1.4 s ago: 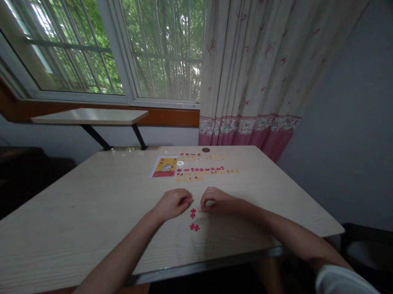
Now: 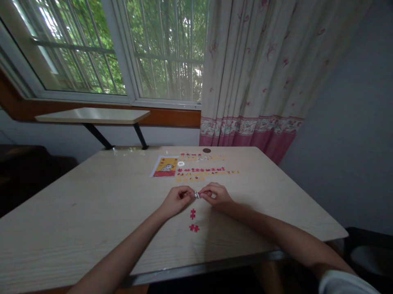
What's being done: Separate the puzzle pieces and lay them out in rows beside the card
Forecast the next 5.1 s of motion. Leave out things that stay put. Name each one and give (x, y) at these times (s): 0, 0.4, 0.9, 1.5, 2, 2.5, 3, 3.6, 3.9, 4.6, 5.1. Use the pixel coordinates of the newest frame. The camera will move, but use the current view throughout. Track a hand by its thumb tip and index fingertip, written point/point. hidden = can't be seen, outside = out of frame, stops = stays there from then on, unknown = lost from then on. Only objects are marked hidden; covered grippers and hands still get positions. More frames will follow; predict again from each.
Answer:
white patterned puzzle piece: (197, 194) (210, 175) (209, 176) (216, 155) stops
red puzzle piece: (193, 214) (193, 214) (193, 214) (193, 214) (193, 214) (193, 214) (193, 214) (193, 213) (194, 209) (198, 203) (198, 202)
left hand: (195, 195)/(194, 199) (192, 198)/(190, 200) (192, 198)/(190, 202) (192, 199)/(190, 202) (192, 199)/(190, 203) (192, 199)/(190, 203) (189, 200)/(189, 203) (193, 213)/(195, 212) (193, 208)/(193, 207) (196, 204)/(195, 205) (199, 204)/(196, 204)
right hand: (201, 195)/(200, 194) (215, 176)/(214, 175) (213, 176)/(212, 176) (218, 154)/(218, 154) (218, 153)/(219, 153) (218, 153)/(219, 153) (218, 150)/(218, 150) (205, 199)/(204, 200) (202, 206)/(200, 205) stops

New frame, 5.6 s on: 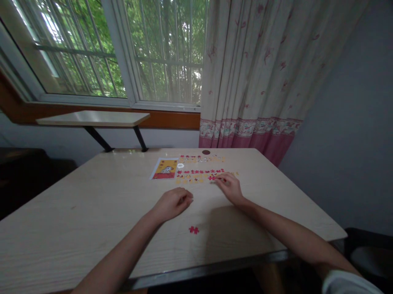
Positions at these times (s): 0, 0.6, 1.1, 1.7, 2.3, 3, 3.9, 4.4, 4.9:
red puzzle piece: (212, 178) (211, 177) (211, 178) (211, 171) (210, 156) stops
red puzzle piece: (194, 230) (194, 230) (194, 230) (194, 230) (194, 230) (194, 230) (198, 221) (201, 202) (197, 206)
left hand: (191, 200)/(191, 200) (190, 201)/(189, 204) (190, 201)/(188, 204) (190, 201)/(188, 204) (190, 201)/(189, 205) (190, 201)/(188, 204) (189, 198)/(187, 202) (194, 203)/(194, 206) (193, 208)/(193, 211)
right hand: (216, 179)/(215, 179) (215, 179)/(214, 178) (214, 180)/(214, 179) (214, 171)/(214, 171) (212, 155)/(213, 155) (212, 155)/(211, 156) (199, 225)/(196, 224) (201, 204)/(199, 203) (197, 209)/(196, 203)

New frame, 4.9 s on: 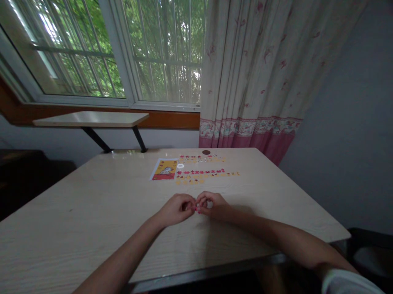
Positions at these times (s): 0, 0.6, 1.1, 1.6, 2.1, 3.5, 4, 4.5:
red puzzle piece: (198, 207) (197, 197) (197, 197) (207, 180) (207, 180) (204, 154) stops
left hand: (193, 210)/(194, 212) (192, 198)/(193, 200) (193, 197)/(193, 200) (191, 201)/(191, 203) (191, 201)/(191, 203) stops
right hand: (197, 211)/(196, 204) (203, 197)/(202, 196) (201, 199)/(202, 198) (211, 182)/(211, 182) (210, 183)/(210, 183) (206, 154)/(206, 154) stops

